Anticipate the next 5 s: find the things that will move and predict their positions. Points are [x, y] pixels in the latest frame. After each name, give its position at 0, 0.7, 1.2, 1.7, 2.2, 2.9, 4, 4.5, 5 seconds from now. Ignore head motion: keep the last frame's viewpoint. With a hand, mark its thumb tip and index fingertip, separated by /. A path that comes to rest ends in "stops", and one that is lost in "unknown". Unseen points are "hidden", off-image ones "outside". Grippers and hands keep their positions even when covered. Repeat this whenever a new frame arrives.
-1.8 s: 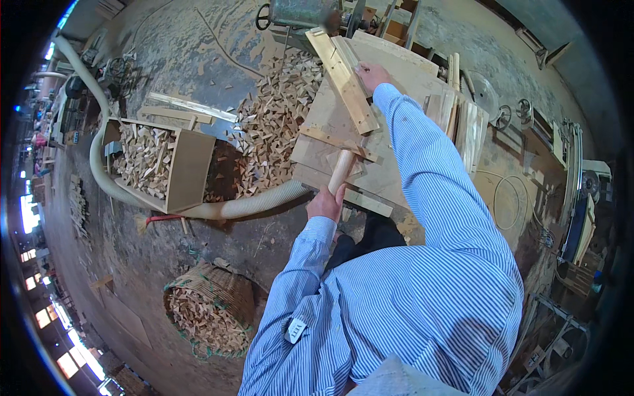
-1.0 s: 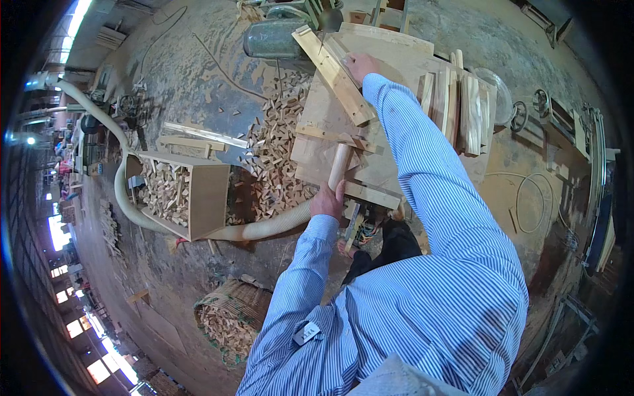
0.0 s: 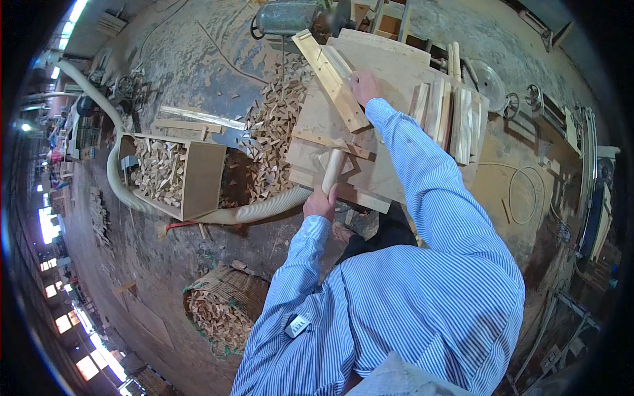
plywood saw sled with handle and angled fence: [377, 124] [376, 119] [384, 94] [386, 101] [376, 118] [382, 104] [378, 117] [376, 120] [384, 97]
short wooden strip: [340, 65] [334, 53] [344, 34] [355, 42] [336, 54] [340, 37] [337, 54] [330, 51] [339, 35]
left hand: [336, 186]/[321, 193] [338, 184]/[324, 193] [346, 154]/[331, 164] [343, 161]/[329, 170] [339, 184]/[325, 193] [344, 166]/[330, 175] [338, 184]/[323, 192] [337, 189]/[322, 196] [344, 163]/[330, 171]
right hand: [350, 79]/[354, 76] [340, 63]/[345, 62] [349, 41]/[350, 39] [362, 54]/[366, 50] [341, 62]/[346, 58] [344, 46]/[347, 43] [344, 62]/[345, 62] [336, 56]/[338, 55] [342, 37]/[343, 38]

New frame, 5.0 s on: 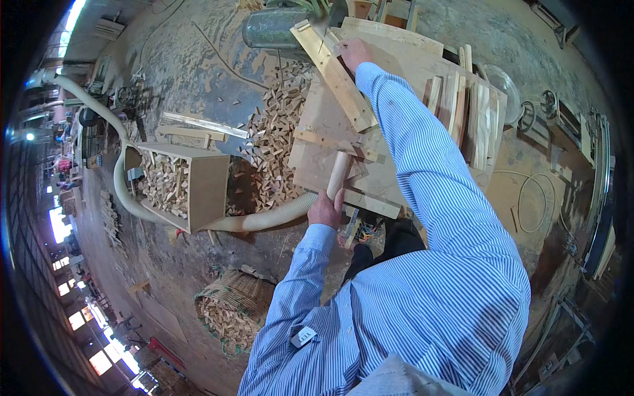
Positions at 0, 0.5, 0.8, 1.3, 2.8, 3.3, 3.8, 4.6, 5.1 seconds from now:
plywood saw sled with handle and angled fence: [384, 119] [386, 117] [381, 133] [374, 149] [372, 122] [376, 136] [376, 136] [376, 136] [375, 143]
short wooden strip: [334, 44] [349, 41] [341, 65] [322, 61] hidden [288, 218] hidden hidden hidden
left hand: [342, 191]/[328, 198] [342, 188]/[327, 193] [338, 204]/[324, 208] [333, 222]/[320, 228] [345, 189]/[332, 195] [293, 218]/[295, 211] [303, 305]/[306, 302] [236, 270]/[240, 273] [306, 266]/[289, 254]
right hand: [337, 46]/[339, 46] [350, 49]/[354, 41] [346, 70]/[353, 67] [324, 67]/[330, 69] [337, 57]/[351, 55] [300, 228]/[297, 219] [289, 242]/[298, 228] [284, 244]/[291, 231] [291, 243]/[291, 233]

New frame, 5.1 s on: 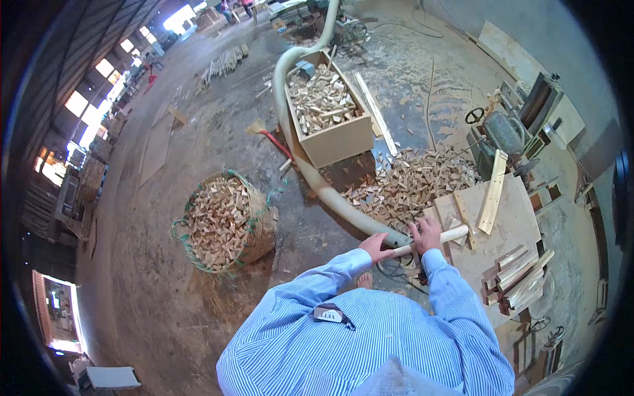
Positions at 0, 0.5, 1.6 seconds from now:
left hand: [393, 252]/[387, 234] [407, 254]/[401, 246] [407, 254]/[399, 247]
right hand: [412, 228]/[417, 224] [450, 268]/[461, 258] [450, 270]/[460, 259]

